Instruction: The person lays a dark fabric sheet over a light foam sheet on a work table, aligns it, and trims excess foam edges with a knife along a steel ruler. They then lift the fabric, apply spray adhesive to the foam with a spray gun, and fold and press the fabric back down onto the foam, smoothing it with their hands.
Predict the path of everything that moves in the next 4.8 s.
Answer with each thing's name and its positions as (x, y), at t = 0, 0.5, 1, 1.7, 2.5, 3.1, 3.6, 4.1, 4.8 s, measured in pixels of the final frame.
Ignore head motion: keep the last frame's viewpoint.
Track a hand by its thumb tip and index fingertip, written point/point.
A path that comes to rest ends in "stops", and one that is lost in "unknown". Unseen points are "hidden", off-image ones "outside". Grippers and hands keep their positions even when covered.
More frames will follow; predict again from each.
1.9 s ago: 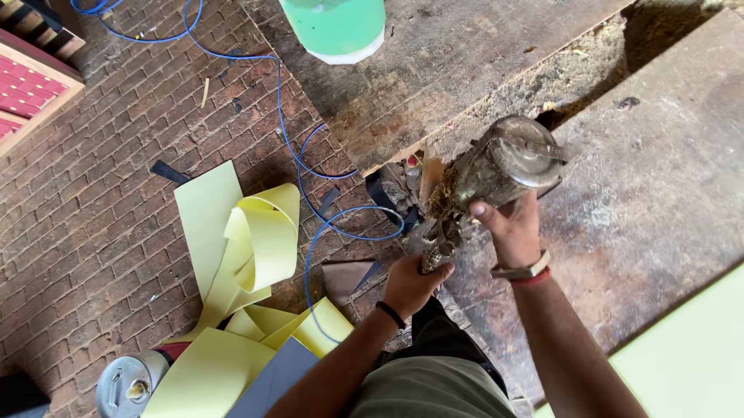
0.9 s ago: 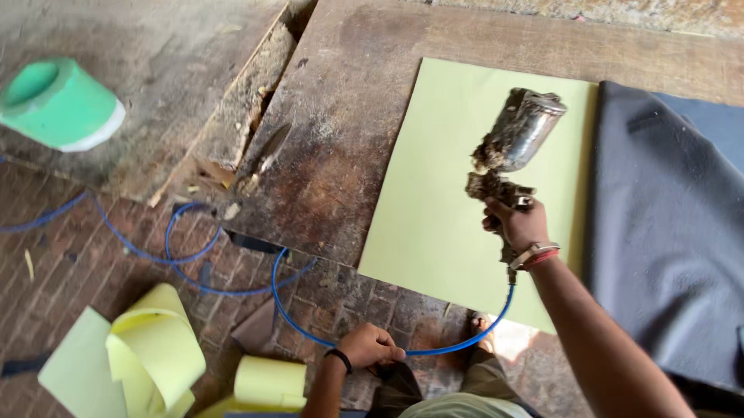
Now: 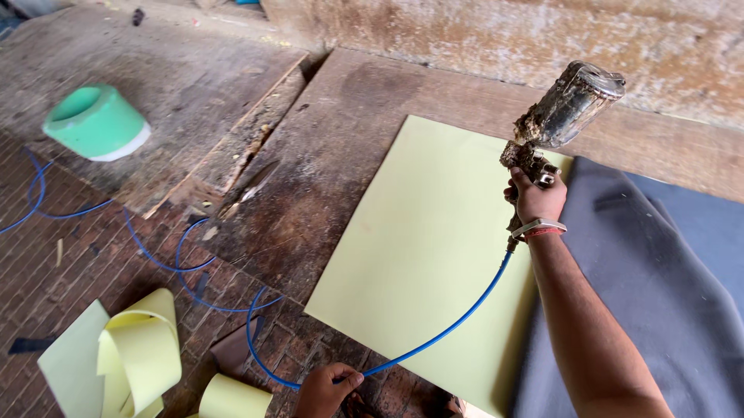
metal spray gun: (544, 134) (700, 202) (630, 389) (440, 335) (514, 294) (624, 304) (609, 272) (625, 320) (521, 336)
blue air hose: (337, 380) (380, 381) (360, 416) outside (327, 399) (362, 393) (358, 388) (368, 395) outside
left hand: (360, 375)/(357, 380) (407, 388)/(402, 388) outside outside (353, 406)/(344, 394) (386, 406)/(379, 394) (381, 396)/(374, 383) (392, 407)/(385, 389) outside/(334, 417)
right hand: (516, 170)/(521, 167) (646, 231)/(650, 230) outside/(598, 403) (424, 392)/(437, 367) (498, 349)/(509, 323) (583, 351)/(596, 334) (567, 321)/(579, 298) (585, 367)/(594, 347) (503, 391)/(512, 371)

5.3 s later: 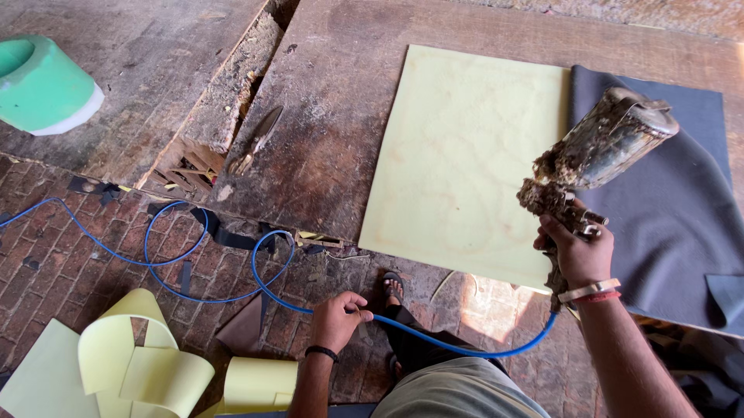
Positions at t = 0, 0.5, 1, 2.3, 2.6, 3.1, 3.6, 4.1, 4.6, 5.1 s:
metal spray gun: (581, 168) (522, 101) (291, 96) (240, 100) stops
blue air hose: (349, 311) (306, 303) (173, 277) (154, 247) stops
dark fabric sheet: (663, 203) (663, 203) (663, 203) (663, 203) (663, 203) (663, 203) (629, 220) (700, 196) (722, 186) (588, 189)
left hand: (369, 315)/(362, 305) (318, 274)/(313, 268) (286, 170)/(278, 149) (333, 195)/(338, 188) (412, 253)/(417, 249) (534, 271)/(537, 267) (620, 283)/(617, 278) outside (739, 202)/outside (429, 213)/(442, 200)
right hand: (549, 216)/(558, 200) (486, 136)/(495, 128) (266, 143)/(283, 116) (449, 291)/(453, 287) (527, 361)/(526, 353) (619, 361)/(627, 357) (670, 339)/(712, 332) (722, 284)/(712, 273) (690, 176)/(643, 178) (539, 255)/(536, 227)

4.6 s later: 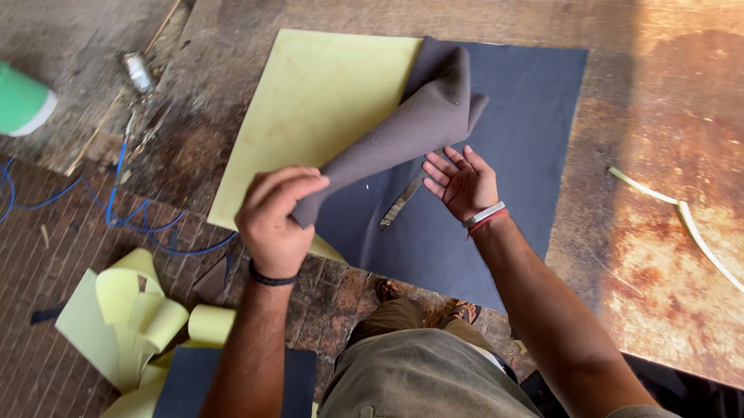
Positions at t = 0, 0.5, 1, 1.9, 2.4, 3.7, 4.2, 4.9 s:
dark fabric sheet: (453, 163) (406, 163) (389, 181) (399, 184) (434, 192) (406, 170) (436, 178) (432, 198)
left hand: (315, 186)/(318, 176) (170, 195)/(170, 184) (230, 226)/(229, 223) (269, 221)/(256, 197) (334, 233)/(334, 202) (351, 161)/(358, 132) (335, 91)/(339, 64) (322, 68)/(320, 44)
right hand: (465, 150)/(442, 152) (385, 228)/(389, 201) (313, 212)/(331, 197) (282, 209)/(277, 195) (388, 181)/(400, 174) (274, 76)/(301, 71) (307, 77)/(322, 80) (335, 83)/(349, 59)

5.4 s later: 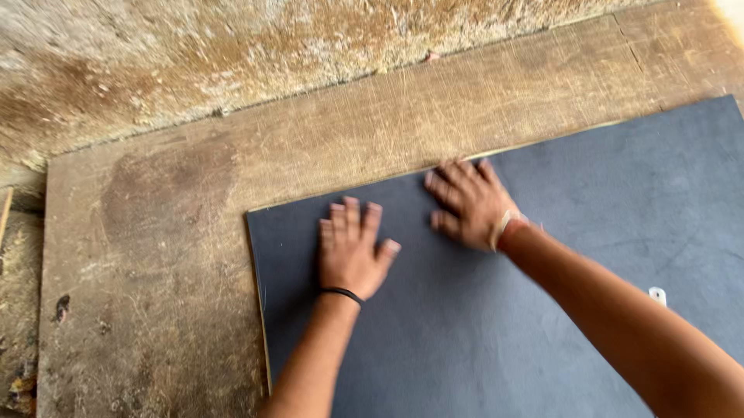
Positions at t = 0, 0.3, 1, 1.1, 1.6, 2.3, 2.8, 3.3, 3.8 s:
long flat steel blade: (658, 297) (658, 297) (658, 297) (658, 297) (626, 376) (452, 156) (488, 155) (441, 166) (530, 147)
left hand: (381, 236)/(356, 199) (407, 233)/(386, 195) (403, 229)/(381, 195) (417, 240)/(394, 206) (492, 299)/(478, 253) (451, 207)/(431, 170) (446, 210)/(427, 174) stops
right hand: (435, 219)/(433, 174) (462, 190)/(464, 144) (508, 396)/(505, 342) outside/(501, 417) outside (524, 142)/(519, 138) (546, 134)/(538, 133) (526, 143)/(517, 142) (599, 126)/(589, 123)

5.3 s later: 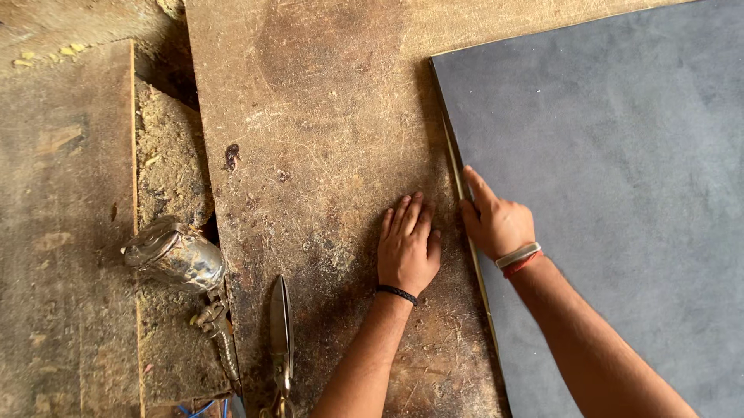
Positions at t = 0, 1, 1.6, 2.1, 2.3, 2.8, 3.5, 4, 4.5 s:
long flat steel blade: (456, 163) (471, 224) (502, 376) outside outside outside outside outside outside
thin foam offcut strip: hidden (461, 191) (461, 191) (441, 192) (438, 215) (485, 271) outside outside outside
left hand: (433, 233)/(427, 202) (433, 226)/(431, 199) (433, 229)/(434, 197) (454, 253)/(451, 257) (455, 275)/(444, 272) (530, 348)/(522, 343) outside outside outside
right hand: (466, 203)/(471, 168) (490, 314)/(496, 280) outside outside outside outside outside outside outside

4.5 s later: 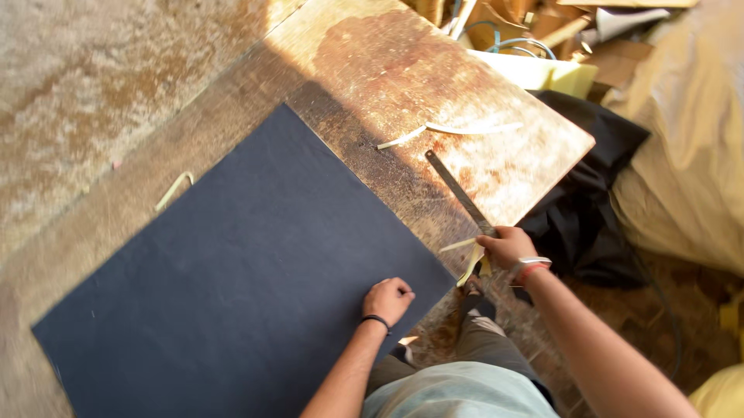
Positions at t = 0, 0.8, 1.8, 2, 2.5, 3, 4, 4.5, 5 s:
long flat steel blade: (459, 193) (467, 231) (303, 198) (244, 201) (225, 149) (235, 160) (220, 173) (193, 144) (411, 87)
thin foam offcut strip: (467, 253) (453, 230) hidden hidden hidden hidden hidden hidden hidden
thin foam offcut strip: (174, 188) (174, 188) (174, 188) (174, 188) (159, 168) (143, 162) (143, 162) (116, 115) (371, 23)
curved foam offcut strip: (471, 129) (614, 60) hidden hidden hidden hidden hidden hidden hidden
left hand: (411, 296)/(406, 292) (409, 281)/(404, 283) (318, 305)/(282, 298) (288, 303)/(246, 289) (284, 303)/(239, 279) (288, 291)/(231, 269) (284, 291)/(225, 270) (285, 290)/(225, 270) (282, 297)/(221, 274)
right hand: (478, 238)/(484, 247) (517, 236)/(518, 245) (348, 203)/(341, 204) (279, 204)/(277, 204) (250, 161)/(247, 160) (275, 170)/(272, 169) (254, 177)/(253, 177) (222, 175)/(221, 176) (412, 140)/(409, 139)

